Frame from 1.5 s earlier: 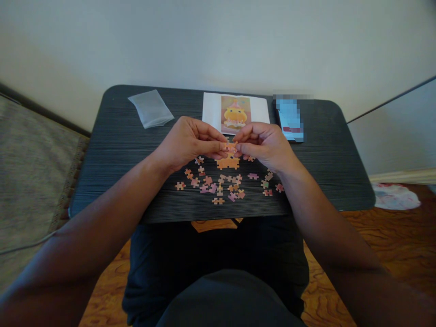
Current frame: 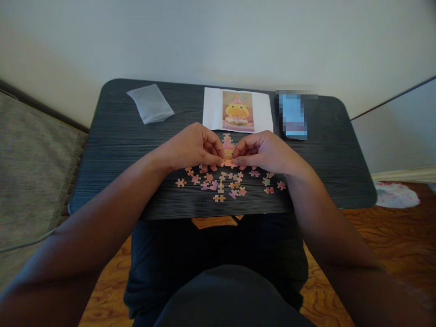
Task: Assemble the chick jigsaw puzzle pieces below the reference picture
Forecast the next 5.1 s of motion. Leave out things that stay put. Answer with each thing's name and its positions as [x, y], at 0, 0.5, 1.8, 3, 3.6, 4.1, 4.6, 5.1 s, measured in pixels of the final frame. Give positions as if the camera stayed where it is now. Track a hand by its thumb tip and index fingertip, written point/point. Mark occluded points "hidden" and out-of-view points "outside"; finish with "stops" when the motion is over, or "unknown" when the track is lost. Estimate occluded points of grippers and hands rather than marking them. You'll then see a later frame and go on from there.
left hand: [225, 166]/[224, 162] [223, 171]/[222, 168] [217, 166]/[220, 167] [219, 168]/[218, 171] [220, 168]/[217, 171] [220, 166]/[223, 164] [221, 167]/[227, 165] [224, 166]/[227, 164]

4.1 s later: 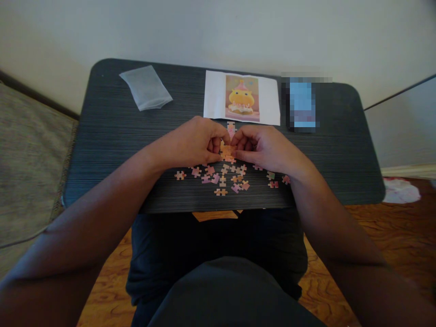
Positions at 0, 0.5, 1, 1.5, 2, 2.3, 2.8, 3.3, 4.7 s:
left hand: [222, 158]/[225, 156] [223, 159]/[229, 157] [226, 158]/[229, 157] [228, 155]/[228, 155] [224, 150]/[231, 143] [224, 153]/[230, 149] [224, 154]/[230, 148] [226, 149]/[231, 143] [223, 162]/[237, 142]
right hand: [230, 156]/[233, 151] [230, 156]/[234, 153] [228, 158]/[234, 152] [227, 158]/[233, 154] [226, 158]/[233, 155] [228, 157]/[233, 153] [227, 156]/[234, 152] [235, 151]/[241, 144] [235, 162]/[237, 140]

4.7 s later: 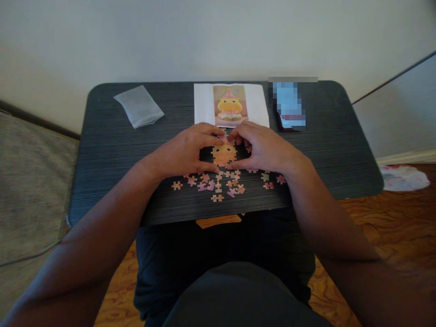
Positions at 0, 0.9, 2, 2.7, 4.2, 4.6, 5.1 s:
yellow-orange puzzle piece: hidden hidden hidden hidden [261, 141] [260, 142] [246, 157]
left hand: [218, 168]/[229, 148] [221, 163]/[228, 150] [197, 150]/[199, 150] [198, 141]/[200, 141] [197, 139]/[192, 142] [198, 137]/[193, 140] [208, 144]/[209, 145]
right hand: [229, 167]/[230, 146] [235, 153]/[234, 142] [251, 139]/[250, 140] [250, 137]/[251, 139] [263, 136]/[266, 137] [255, 145]/[262, 143] [243, 158]/[245, 155]

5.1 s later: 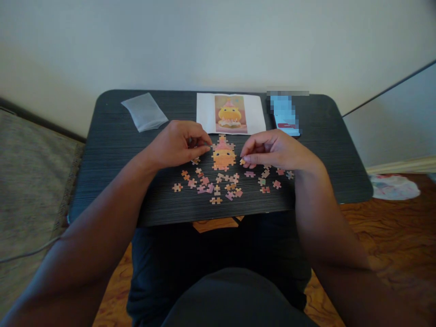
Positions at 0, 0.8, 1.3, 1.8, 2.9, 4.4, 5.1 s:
yellow-orange puzzle piece: [244, 162] [232, 162] [231, 156] [231, 160] stops
left hand: [208, 148]/[210, 150] [228, 164]/[228, 167] [229, 158]/[229, 164] [227, 161]/[225, 166] [224, 161]/[226, 165] [196, 161]/[192, 158] [194, 150]/[190, 147]
right hand: [241, 162]/[243, 160] [232, 162]/[234, 161] [231, 160]/[231, 155] [234, 170]/[234, 162] [237, 171]/[237, 168] [252, 173]/[252, 168] [241, 160]/[247, 165]

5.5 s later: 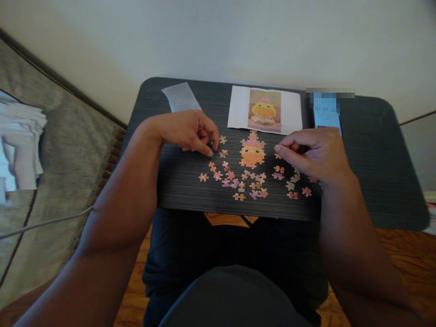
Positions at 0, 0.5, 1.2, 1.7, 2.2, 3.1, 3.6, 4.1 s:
orange puzzle piece: [213, 166] [213, 166] [215, 166] [221, 157] [220, 149] [218, 149] [216, 154] [216, 154]
left hand: [216, 156]/[214, 152] [210, 169]/[214, 165] [214, 166]/[202, 158] [219, 161]/[217, 155] [218, 149]/[217, 147] [219, 147]/[217, 145] [221, 148]/[217, 147] [217, 133]/[214, 133]
right hand: [275, 147]/[276, 156] [272, 150]/[275, 157] [274, 147]/[276, 156] [285, 133]/[283, 144] [305, 128]/[307, 140] [309, 172]/[309, 178] [312, 170]/[311, 177] [314, 169]/[312, 175]

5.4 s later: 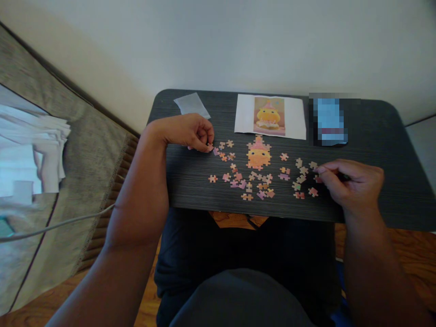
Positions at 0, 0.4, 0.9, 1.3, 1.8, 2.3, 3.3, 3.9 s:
pinkish puzzle piece: [210, 147] [211, 151] [209, 150] [218, 145] [220, 148] [220, 148] [222, 151] [223, 152]
left hand: [211, 154]/[208, 148] [212, 155]/[212, 146] [209, 152]/[206, 150] [214, 148]/[212, 147] [218, 151]/[217, 152] [221, 151]/[217, 152] [222, 153]/[219, 156] [228, 156]/[219, 157]
right hand: [319, 170]/[318, 176] [318, 170]/[318, 175] [325, 163]/[320, 171] [316, 166]/[314, 173] [298, 174]/[293, 171] [294, 177]/[287, 170] stops

